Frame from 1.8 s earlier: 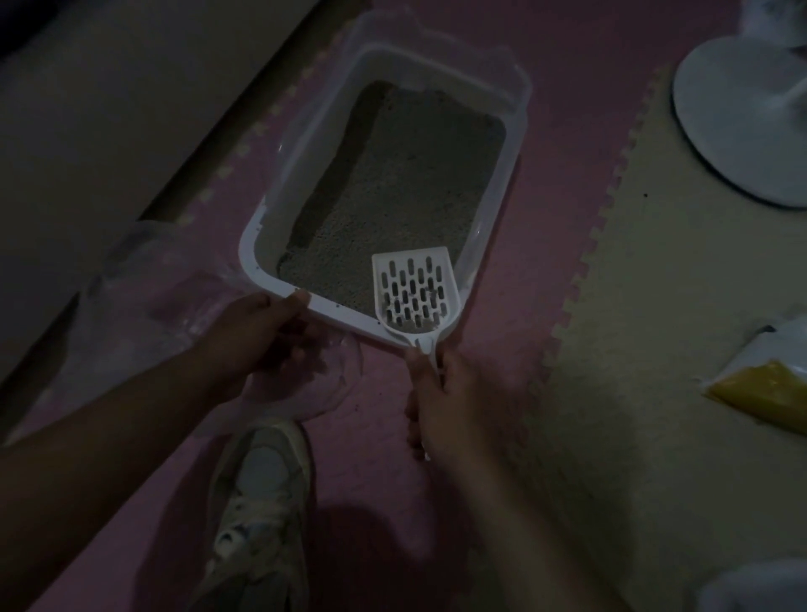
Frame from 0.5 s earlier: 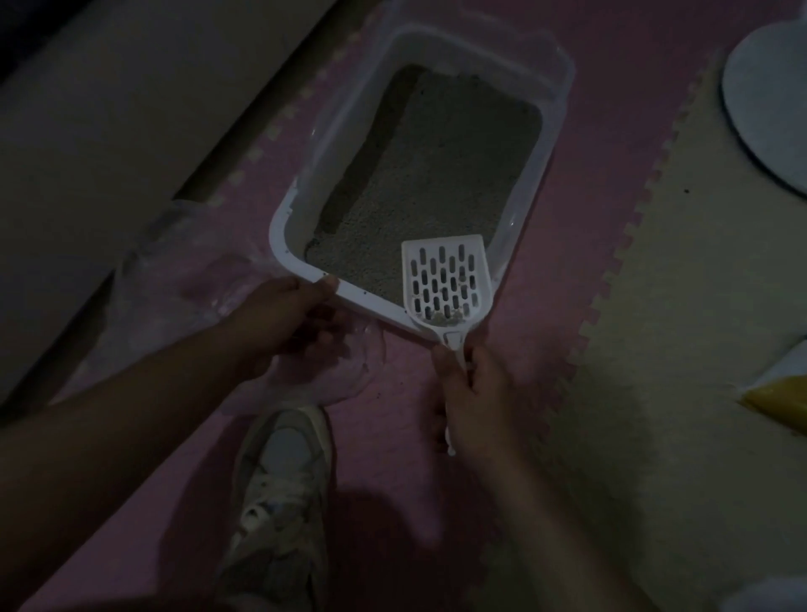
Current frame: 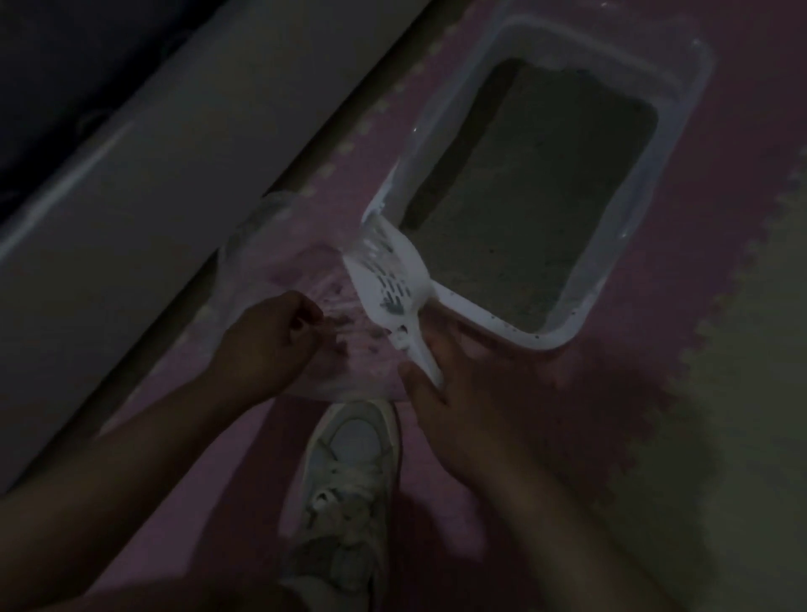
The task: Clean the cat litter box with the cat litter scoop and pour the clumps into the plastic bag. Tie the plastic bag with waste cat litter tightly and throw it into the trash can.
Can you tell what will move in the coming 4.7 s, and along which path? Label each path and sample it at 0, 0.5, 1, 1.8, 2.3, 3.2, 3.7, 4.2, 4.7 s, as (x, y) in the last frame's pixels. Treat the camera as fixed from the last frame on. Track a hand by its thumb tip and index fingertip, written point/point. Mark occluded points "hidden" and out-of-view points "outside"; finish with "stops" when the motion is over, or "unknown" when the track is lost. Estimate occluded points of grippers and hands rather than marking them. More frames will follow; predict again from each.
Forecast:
white slotted litter scoop: (398, 297) (363, 322) (381, 318) (500, 253) (523, 227) stops
translucent plastic bag: (315, 297) (302, 306) (315, 303) (338, 302) (326, 295) (299, 297) hidden hidden hidden
left hand: (324, 327)/(317, 322) (319, 349)/(314, 341) (327, 346)/(322, 333) (346, 341)/(344, 329) (333, 305)/(330, 294) (213, 235)/(216, 251) outside unknown
right hand: (407, 357)/(418, 304) (389, 364)/(383, 325) (407, 371)/(404, 319) (490, 249)/(475, 254) (505, 259)/(469, 291) (385, 325)/(395, 358) (432, 7)/(460, 78) unknown

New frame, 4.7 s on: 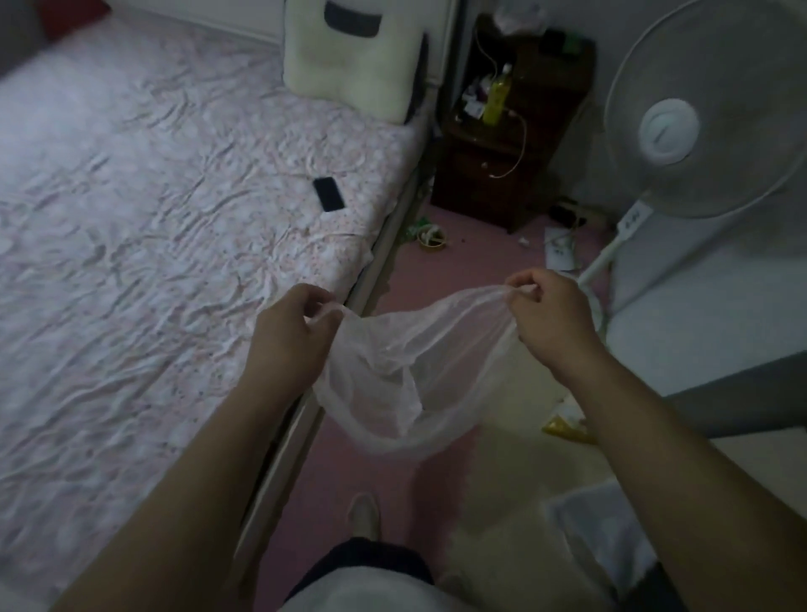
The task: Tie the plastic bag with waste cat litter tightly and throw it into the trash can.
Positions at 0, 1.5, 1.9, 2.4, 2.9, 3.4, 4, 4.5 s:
translucent plastic bag: (410, 372) (435, 268) (438, 270) (447, 285) (451, 309) (466, 349) (433, 294) (428, 241)
left hand: (336, 307)/(334, 305) (331, 178)/(313, 183) (304, 179)/(298, 186) (327, 174)/(319, 172) (470, 183)/(483, 162) (505, 195)/(513, 191) (431, 152)/(442, 177) (397, 106)/(424, 149)
right hand: (513, 288)/(503, 289) (566, 201)/(557, 209) (590, 198)/(586, 205) (593, 196)/(590, 203) (492, 203)/(498, 190) (505, 217)/(497, 188) (509, 180)/(512, 182) (483, 171)/(478, 198)

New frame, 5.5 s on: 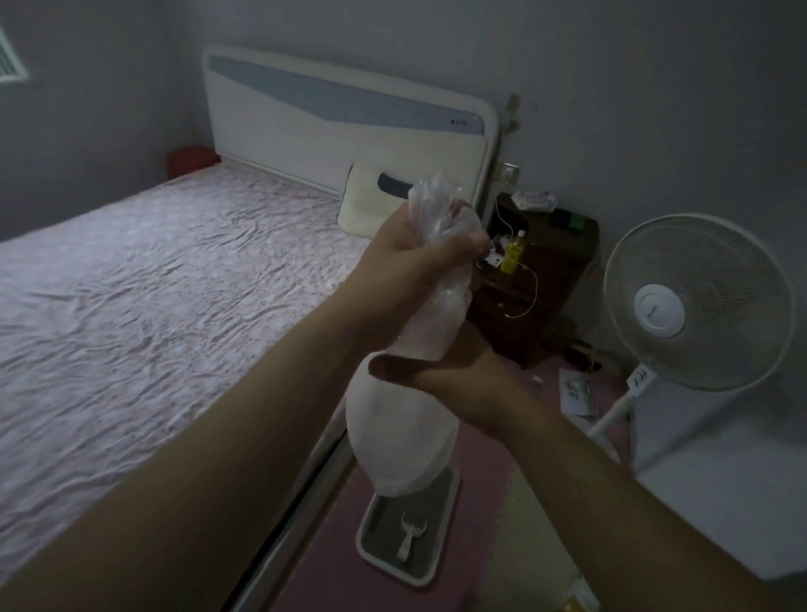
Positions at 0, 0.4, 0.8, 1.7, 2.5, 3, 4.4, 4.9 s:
translucent plastic bag: (414, 360) (416, 361) (427, 374) (446, 395) (204, 546) (9, 555) outside outside
left hand: (478, 242)/(470, 235) (431, 351)/(424, 288) (446, 401)/(449, 352) (465, 434)/(447, 433) (228, 551)/(216, 502) outside (45, 547)/(20, 588) outside
right hand: (378, 364)/(402, 304) (403, 314)/(389, 311) (401, 315)/(407, 307) (411, 351)/(441, 371) (154, 366)/(175, 399) outside outside/(1, 522) outside

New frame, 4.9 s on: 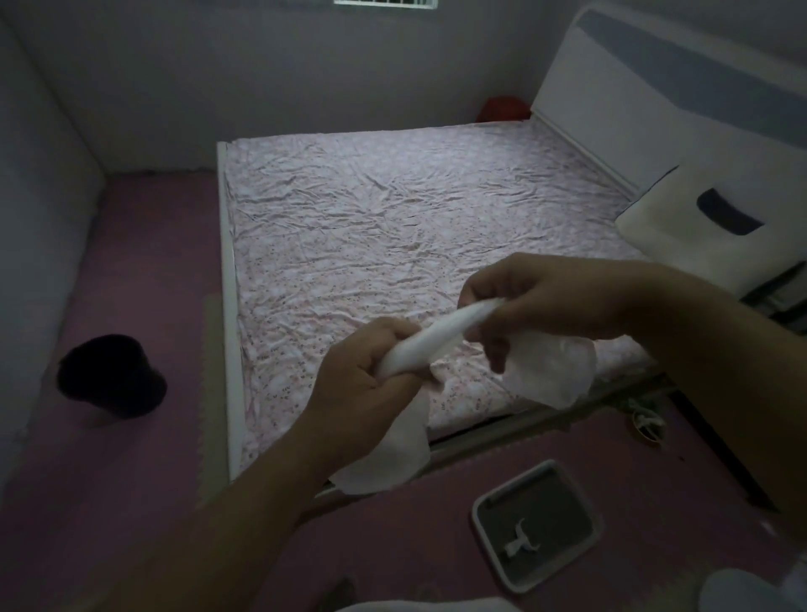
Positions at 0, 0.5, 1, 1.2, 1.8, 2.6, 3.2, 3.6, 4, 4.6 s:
translucent plastic bag: (416, 385) (442, 441) (502, 485) (520, 477) (516, 482) (552, 464) (502, 413) (489, 432) (494, 409) (515, 405)
left hand: (416, 366)/(424, 366) (457, 372)/(459, 344) (477, 377)/(502, 393) (503, 355)/(491, 363) (501, 354)/(504, 376) (615, 296)/(549, 297) (546, 238)/(516, 280) (467, 274)/(465, 312) (501, 303)/(495, 311) (550, 312)/(528, 294)
right hand: (469, 334)/(472, 341) (476, 298)/(468, 306) (493, 340)/(498, 339) (513, 368)/(497, 346) (506, 437)/(499, 377) (589, 306)/(600, 307) (484, 363)/(474, 314) (528, 378)/(524, 368) (500, 305)/(520, 346) (507, 344)/(496, 340)

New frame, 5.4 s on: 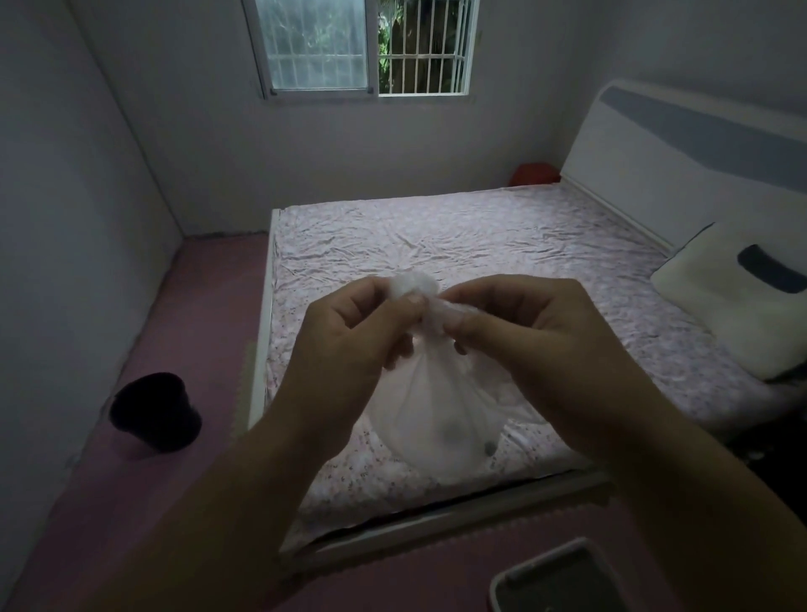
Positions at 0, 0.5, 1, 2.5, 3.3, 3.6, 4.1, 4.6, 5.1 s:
translucent plastic bag: (435, 385) (426, 365) (427, 367) (466, 371) (466, 402) (408, 433) (111, 506) outside outside
left hand: (424, 302)/(431, 313) (409, 307)/(413, 294) (435, 284)/(409, 311) (433, 328)/(455, 305) (441, 368)/(463, 349) (379, 383)/(387, 381) (88, 442)/(96, 434) outside outside
right hand: (447, 316)/(429, 313) (439, 330)/(423, 302) (453, 296)/(448, 293) (480, 309)/(456, 322) (462, 356)/(466, 374) (408, 378)/(415, 381) (85, 449)/(90, 436) outside outside

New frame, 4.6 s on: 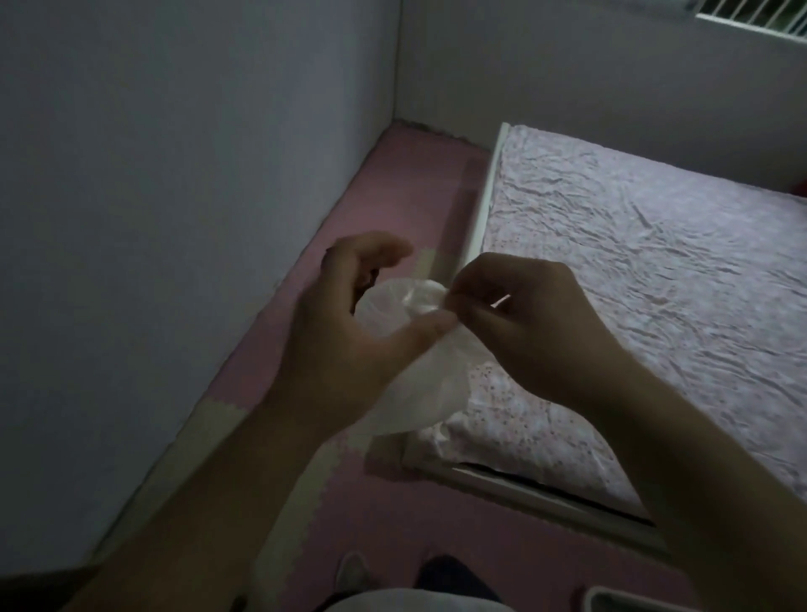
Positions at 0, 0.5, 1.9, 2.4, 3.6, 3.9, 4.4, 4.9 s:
translucent plastic bag: (419, 363) (390, 282) (300, 137) (339, 121) (350, 165) (348, 218) (344, 261) (345, 258)
left hand: (442, 313)/(411, 257) (399, 236)/(383, 235) (298, 110)/(286, 107) (339, 98)/(337, 96) (338, 170)/(346, 165) (338, 227)/(345, 225) (335, 269)/(341, 268) (331, 267)/(334, 267)
right hand: (456, 299)/(450, 303) (402, 212)/(402, 220) (296, 82)/(305, 88) (346, 70)/(358, 82) (351, 163)/(355, 169) (349, 223)/(352, 223) (340, 268)/(341, 273) (341, 269)/(340, 275)

